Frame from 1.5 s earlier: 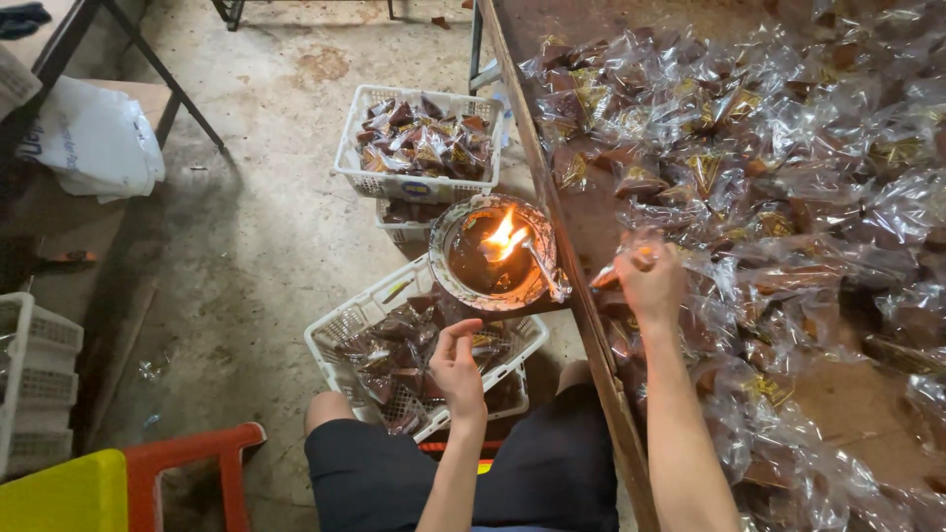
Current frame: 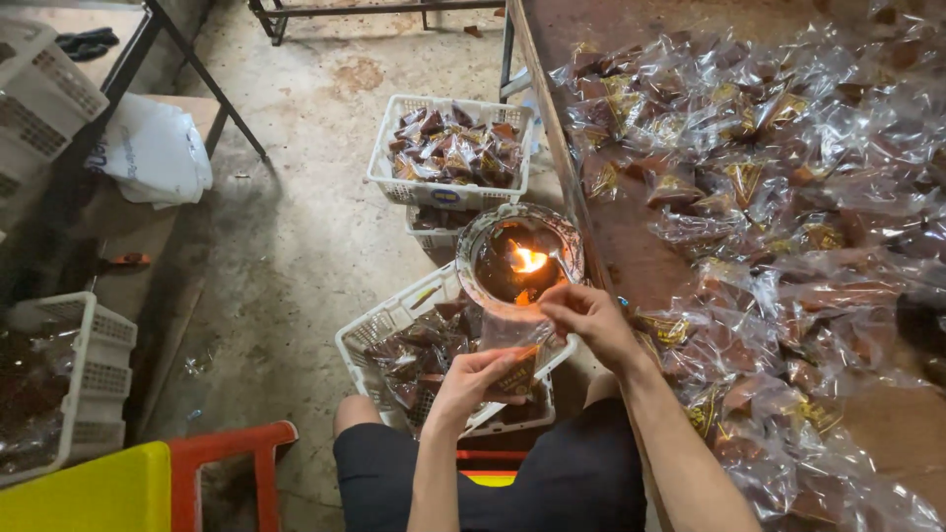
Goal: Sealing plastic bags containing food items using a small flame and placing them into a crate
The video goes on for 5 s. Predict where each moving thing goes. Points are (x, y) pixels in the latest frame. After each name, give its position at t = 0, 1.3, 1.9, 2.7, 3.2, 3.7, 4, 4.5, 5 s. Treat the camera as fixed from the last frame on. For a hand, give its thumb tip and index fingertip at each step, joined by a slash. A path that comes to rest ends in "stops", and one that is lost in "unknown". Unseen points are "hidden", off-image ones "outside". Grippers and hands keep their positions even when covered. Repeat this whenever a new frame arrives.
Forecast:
bagged brown triangular sweet with gold label: (511, 366) (519, 311) hidden hidden hidden hidden hidden hidden hidden
bagged brown triangular sweet with gold label: (665, 331) (665, 331) (665, 331) (547, 363) (524, 390) (524, 421) (525, 450) (506, 402) (489, 421)
left hand: (516, 357)/(527, 350) (497, 330)/(542, 341) (459, 359)/(492, 338) (549, 373)/(551, 364) (527, 392)/(522, 387) (535, 416)/(527, 416) (536, 450)/(540, 459) (513, 400)/(521, 392) (506, 414)/(511, 419)
right hand: (541, 310)/(538, 302) (518, 274)/(507, 290) (547, 303)/(529, 295) (556, 388)/(568, 318) (555, 386)/(567, 415) (570, 384)/(552, 389) (537, 389)/(526, 392) (576, 369)/(571, 362) (532, 411)/(517, 390)

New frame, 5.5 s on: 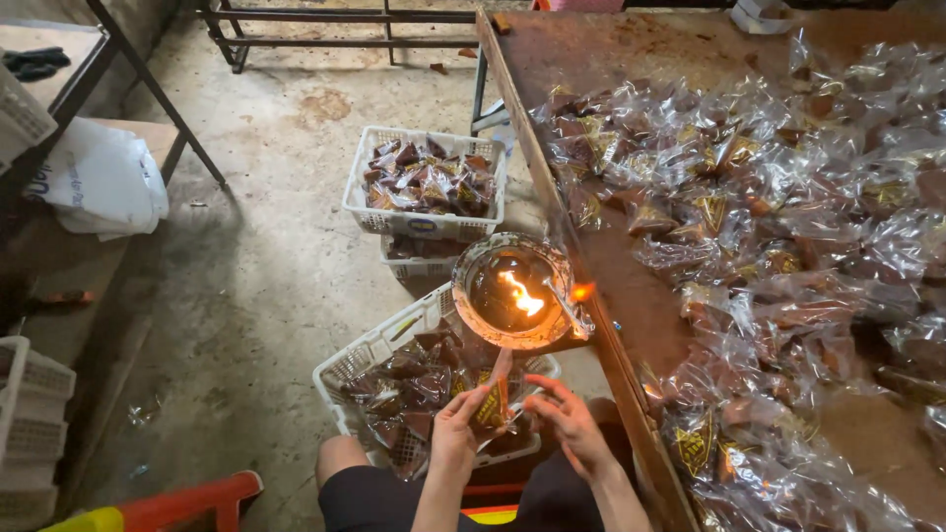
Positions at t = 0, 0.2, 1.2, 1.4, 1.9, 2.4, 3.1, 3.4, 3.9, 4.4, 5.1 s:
bagged brown triangular sweet with gold label: (492, 405) (500, 407) (451, 387) hidden hidden hidden hidden hidden hidden hidden hidden
bagged brown triangular sweet with gold label: hidden hidden hidden hidden (744, 420) (597, 459) (537, 432) (527, 434) (522, 462) (506, 440) (546, 508)
left hand: (486, 394)/(490, 392) (491, 399)/(502, 394) (442, 413)/(453, 405) (447, 402)/(477, 399) (473, 395)/(499, 400) (587, 459)/(593, 444) (518, 416)/(528, 455) (474, 440)/(520, 420) (487, 422)/(473, 453) (509, 433)/(494, 417) (552, 501)/(552, 509)
right hand: (532, 403)/(525, 384) (501, 383)/(479, 389) (628, 401)/(625, 375) (731, 405)/(781, 369) (774, 404)/(775, 398) (647, 398)/(628, 414) (568, 437)/(571, 379) (534, 413)/(542, 421) (526, 442)/(552, 450) (526, 427)/(550, 434) (519, 454)/(558, 464)

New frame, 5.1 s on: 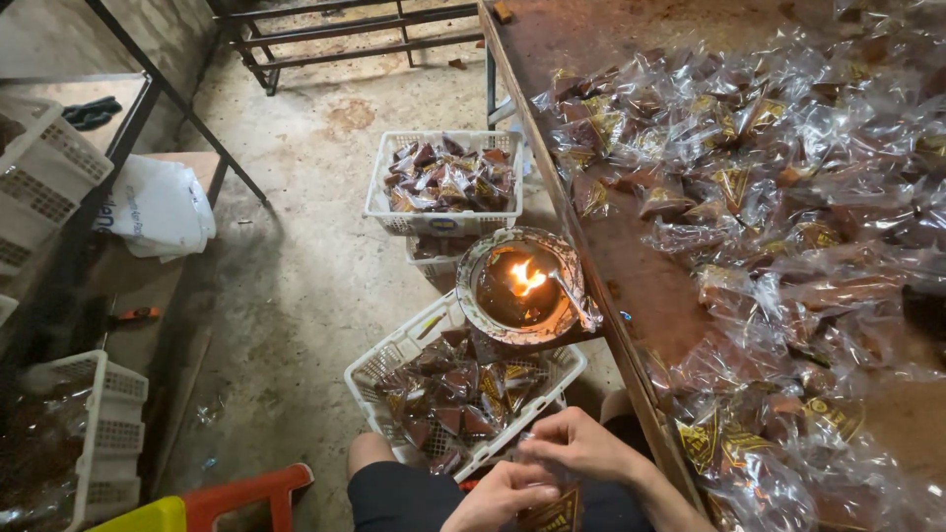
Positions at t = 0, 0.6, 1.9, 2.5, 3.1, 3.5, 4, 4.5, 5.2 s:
bagged brown triangular sweet with gold label: (550, 499) (541, 448) (539, 454) (522, 346) (455, 378) hidden hidden hidden hidden
bagged brown triangular sweet with gold label: (723, 288) (723, 288) (723, 288) (723, 288) (723, 288) (726, 276) (513, 410) (514, 404) (549, 455)
left hand: (557, 492)/(559, 500) (543, 447)/(548, 446) (519, 408)/(544, 402) (502, 389)/(529, 382) (476, 408)/(520, 399) (490, 414)/(516, 417) (507, 393)/(500, 377) (521, 407)/(504, 392) (553, 445)/(563, 444)
right hand: (522, 446)/(560, 456) (549, 400)/(536, 372) (517, 422)/(522, 444) (519, 308)/(513, 319) (676, 316)/(673, 298) (717, 282)/(740, 247) (553, 368)/(568, 393) (539, 406)/(545, 396) (555, 390)/(539, 365)

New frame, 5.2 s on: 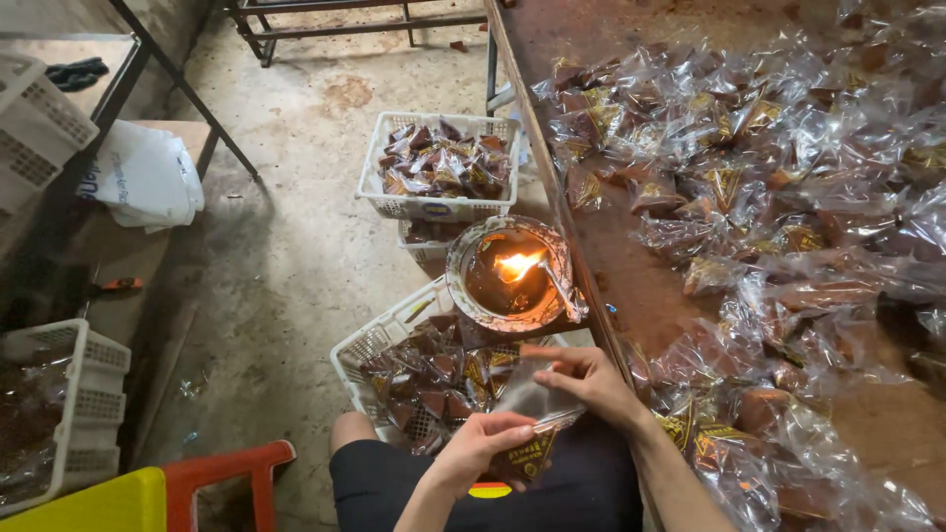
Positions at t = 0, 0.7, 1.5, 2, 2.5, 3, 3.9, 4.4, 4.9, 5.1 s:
bagged brown triangular sweet with gold label: (526, 440) (501, 401) (509, 345) (468, 393) hidden hidden hidden hidden hidden hidden
bagged brown triangular sweet with gold label: (712, 275) (712, 275) (712, 275) (712, 275) (695, 292) (509, 388) (542, 353) (511, 405) (526, 415) (529, 426)
left hand: (531, 430)/(540, 430) (501, 396)/(501, 380) (480, 374)/(509, 370) (465, 389)/(487, 387) (457, 405)/(490, 405) (508, 398)/(514, 382) (527, 419)/(524, 385) (511, 409)/(522, 404) (522, 417)/(538, 406) (519, 405)/(542, 416)
right hand: (536, 377)/(522, 353) (520, 373)/(530, 382) (509, 299)/(501, 307) (541, 346)/(542, 333) (655, 300)/(682, 286) (524, 394)/(519, 357) (554, 358)/(565, 356) (547, 350)/(563, 341) (527, 369)/(535, 375) (524, 371)/(528, 377)

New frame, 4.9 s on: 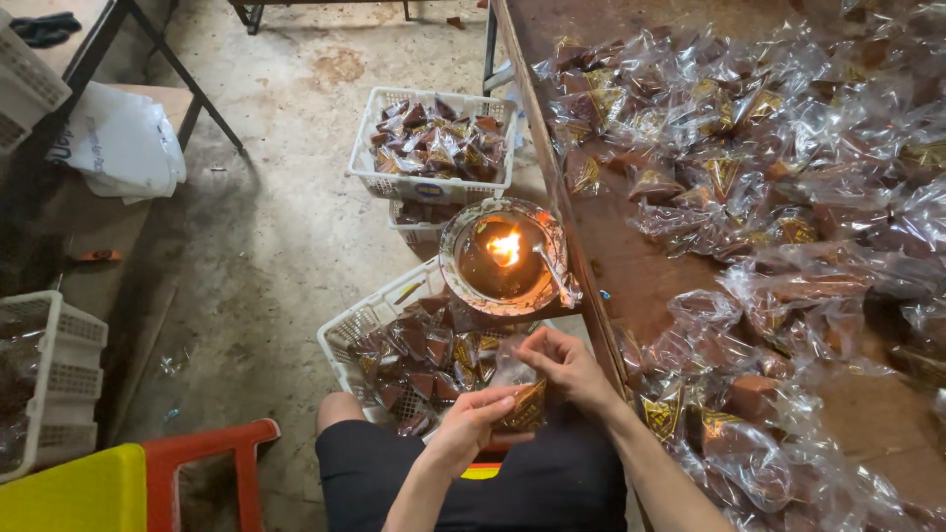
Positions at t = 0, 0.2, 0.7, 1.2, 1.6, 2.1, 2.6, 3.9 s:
bagged brown triangular sweet with gold label: (517, 399) (520, 410) (483, 439) (489, 391) (503, 398) (490, 389) (493, 383) hidden
left hand: (513, 401)/(528, 390) (511, 389)/(532, 400) (497, 428)/(502, 441) (483, 383)/(486, 373) (490, 382)/(505, 381) (427, 355)/(459, 343) (467, 365)/(493, 352) (473, 390)/(495, 397)
right hand: (519, 354)/(527, 359) (516, 356)/(520, 361) (527, 407)/(520, 425) (509, 368)/(530, 373) (500, 364)/(479, 376) (481, 361)/(478, 384) (487, 342)/(471, 357) (661, 289)/(694, 273)

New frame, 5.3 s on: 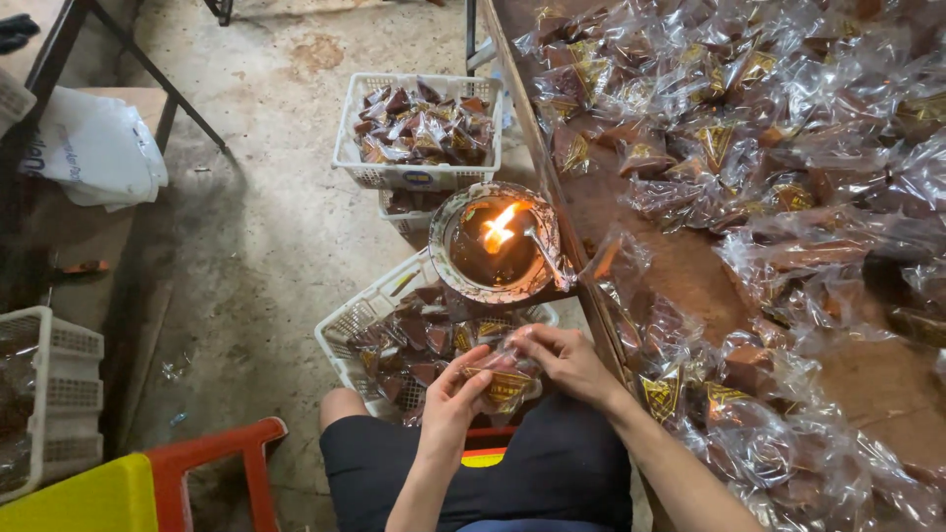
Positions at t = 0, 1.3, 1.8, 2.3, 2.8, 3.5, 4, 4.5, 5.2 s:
bagged brown triangular sweet with gold label: (503, 381) (498, 378) (500, 379) (486, 384) (474, 367) (503, 317) (482, 360) hidden hidden
left hand: (489, 373)/(489, 348) (498, 378)/(506, 379) (500, 375)/(513, 371) (489, 378)/(497, 378) (461, 356)/(472, 355) (438, 347)/(459, 330) (457, 353)/(470, 331) (437, 375)/(470, 370) (440, 388)/(468, 389)
right hand: (517, 343)/(508, 345) (509, 356)/(517, 364) (534, 328)/(550, 337) (513, 371)/(500, 360) (506, 359)/(494, 336) (490, 284)/(483, 292) (468, 356)/(461, 308) outside/(825, 513) (605, 289)/(609, 268)

